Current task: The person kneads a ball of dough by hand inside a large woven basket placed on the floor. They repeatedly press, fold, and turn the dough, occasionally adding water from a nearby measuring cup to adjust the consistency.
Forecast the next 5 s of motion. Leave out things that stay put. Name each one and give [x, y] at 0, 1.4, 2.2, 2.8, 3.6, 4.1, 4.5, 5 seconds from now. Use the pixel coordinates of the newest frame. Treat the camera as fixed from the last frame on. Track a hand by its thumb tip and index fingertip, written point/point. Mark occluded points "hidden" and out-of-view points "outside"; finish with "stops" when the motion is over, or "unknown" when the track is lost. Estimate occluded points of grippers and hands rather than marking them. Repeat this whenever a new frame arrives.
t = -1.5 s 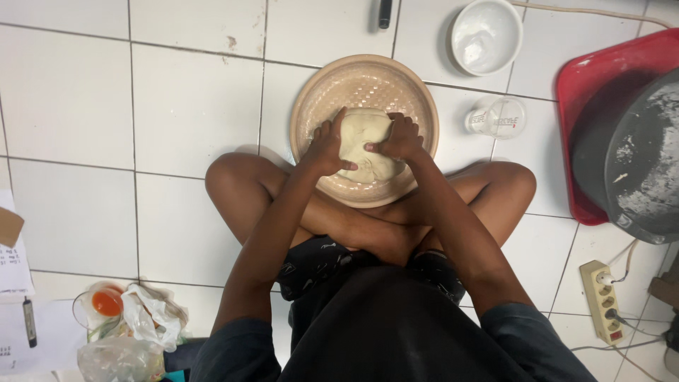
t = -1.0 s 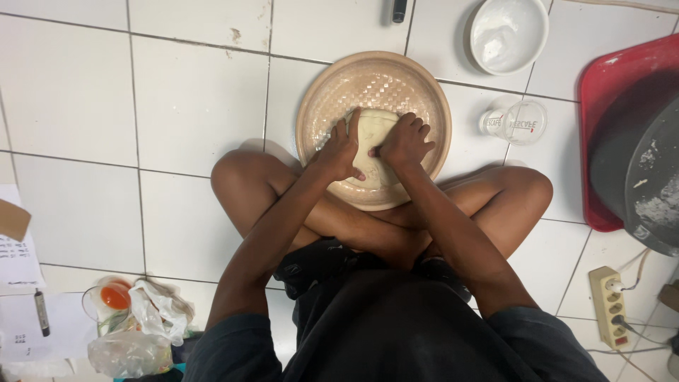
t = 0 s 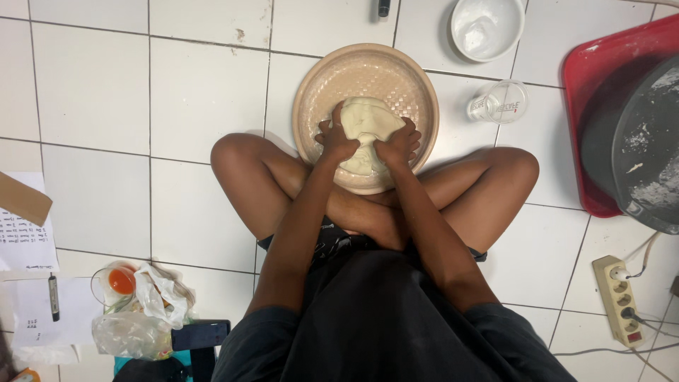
clear plastic measuring cup: [498, 103] [431, 124] [394, 139] [387, 142] [496, 98] [489, 100] stops
left hand: [359, 140]/[339, 102] [352, 126]/[344, 107] [355, 129]/[345, 104] [354, 130]/[345, 104] [353, 130]/[342, 102] [368, 155]/[361, 151] [366, 147]/[361, 146] [357, 146]/[347, 117]
right hand: [375, 141]/[405, 119] [417, 143]/[447, 102] [392, 160]/[399, 115] [390, 162]/[392, 118] [474, 105]/[532, 86] [382, 173]/[385, 148] [381, 154]/[385, 146] [384, 147]/[388, 132]

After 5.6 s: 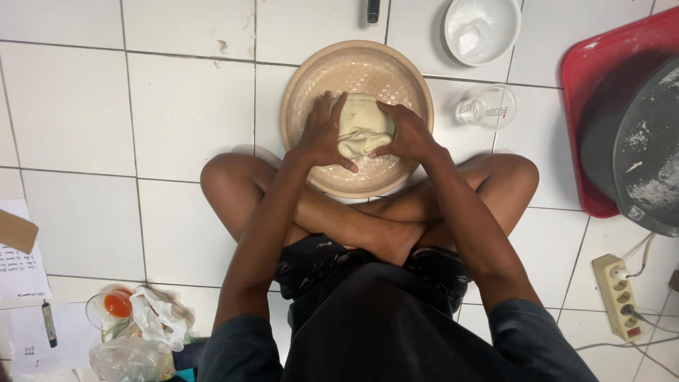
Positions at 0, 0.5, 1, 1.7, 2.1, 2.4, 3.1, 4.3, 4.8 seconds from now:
pale ball of dough: [362, 126] [359, 126] [362, 138] [355, 140] [357, 139] [360, 136] [374, 161] [368, 141] [363, 150]
left hand: [359, 175]/[343, 93] [368, 146]/[352, 95] [357, 113]/[354, 91] [358, 101]/[355, 101] [359, 95]/[356, 90] [359, 96]/[355, 92] [366, 176]/[368, 143] [349, 141]/[360, 111] [365, 111]/[359, 114]
right hand: [370, 159]/[378, 102] [365, 137]/[376, 104] [359, 99]/[362, 98] [351, 98]/[367, 101] [355, 91]/[366, 101] [358, 84]/[367, 100] [385, 178]/[385, 143] [360, 185]/[360, 167] [366, 111]/[366, 115]

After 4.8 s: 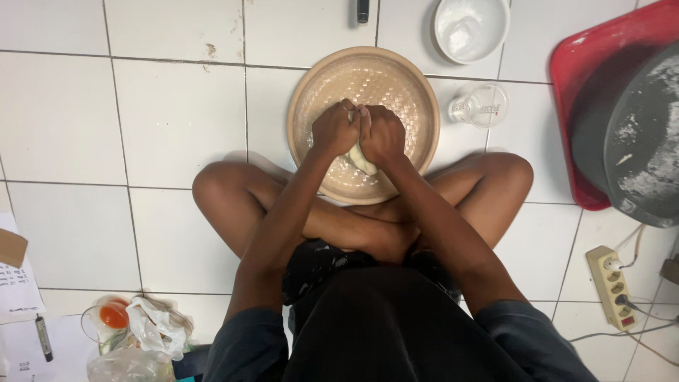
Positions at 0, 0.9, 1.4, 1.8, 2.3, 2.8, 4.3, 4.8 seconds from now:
pale ball of dough: [360, 149] [359, 131] [357, 123] [359, 118] [364, 132] [384, 167] [377, 159] [371, 157]
left hand: [360, 109]/[355, 112] [366, 91]/[354, 98] [346, 103]/[339, 106] [375, 135]/[343, 105] [367, 151]/[341, 108] [372, 182]/[383, 145] [374, 137]/[372, 127] [372, 125]/[367, 123]
right hand: [361, 110]/[362, 114] [372, 102]/[372, 97] [350, 130]/[378, 104] [355, 124]/[381, 107] [372, 147]/[374, 99] [397, 187]/[402, 145] [394, 186]/[379, 164] [376, 114]/[374, 128]

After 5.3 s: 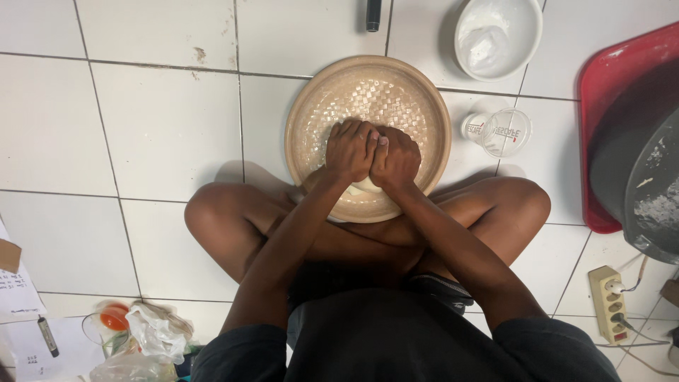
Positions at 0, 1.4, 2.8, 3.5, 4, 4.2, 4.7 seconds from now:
pale ball of dough: [368, 176] [362, 167] [366, 199] [365, 190] [364, 219] [367, 199] [371, 170]
left hand: [377, 134]/[370, 135] [365, 182]/[358, 140] [364, 166]/[358, 164] [365, 145]/[358, 157] [359, 230]/[360, 201] [359, 209]/[362, 180] [361, 187]/[356, 183]
right hand: [381, 137]/[376, 129] [366, 172]/[367, 141] [368, 156]/[373, 168] [369, 138]/[375, 152] [378, 223]/[371, 202] [381, 198]/[376, 182] [382, 194]/[381, 183]

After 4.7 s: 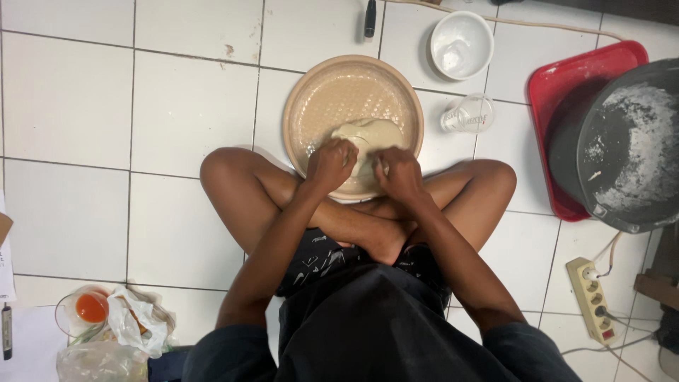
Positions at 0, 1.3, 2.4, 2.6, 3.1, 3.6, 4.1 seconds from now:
pale ball of dough: [367, 141] [356, 142] [363, 169] [356, 172] [357, 168] [357, 164] [362, 180]
left hand: [358, 153]/[353, 152] [355, 94]/[351, 110] [363, 153]/[355, 148] [360, 148]/[352, 148] [360, 132]/[351, 140] [359, 121]/[350, 133] [357, 185]/[353, 159]
right hand: [376, 164]/[375, 154] [358, 94]/[361, 109] [378, 153]/[378, 145] [363, 143]/[367, 152] [365, 128]/[369, 138] [369, 119]/[372, 135] [374, 183]/[372, 161]

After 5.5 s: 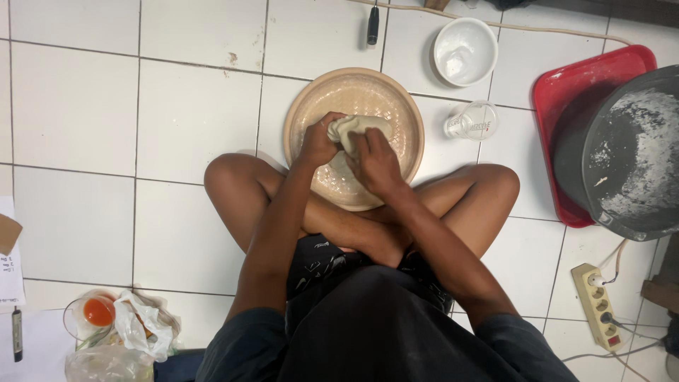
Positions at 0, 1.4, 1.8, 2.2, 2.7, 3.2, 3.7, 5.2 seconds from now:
pale ball of dough: [359, 133] [355, 141] [356, 142] [335, 132] [335, 138] [354, 137] [357, 146] [357, 151]
left hand: [353, 145]/[348, 117] [359, 100]/[351, 109] [360, 91]/[354, 103] [342, 72]/[350, 101] [359, 90]/[353, 95] [362, 139]/[351, 103] [368, 140]/[359, 115] [356, 114]/[348, 126]
right hand: [346, 152]/[352, 133] [370, 99]/[370, 114] [368, 92]/[371, 111] [337, 116]/[358, 97] [338, 120]/[357, 97] [357, 144]/[358, 104] [370, 144]/[365, 116] [362, 115]/[366, 125]

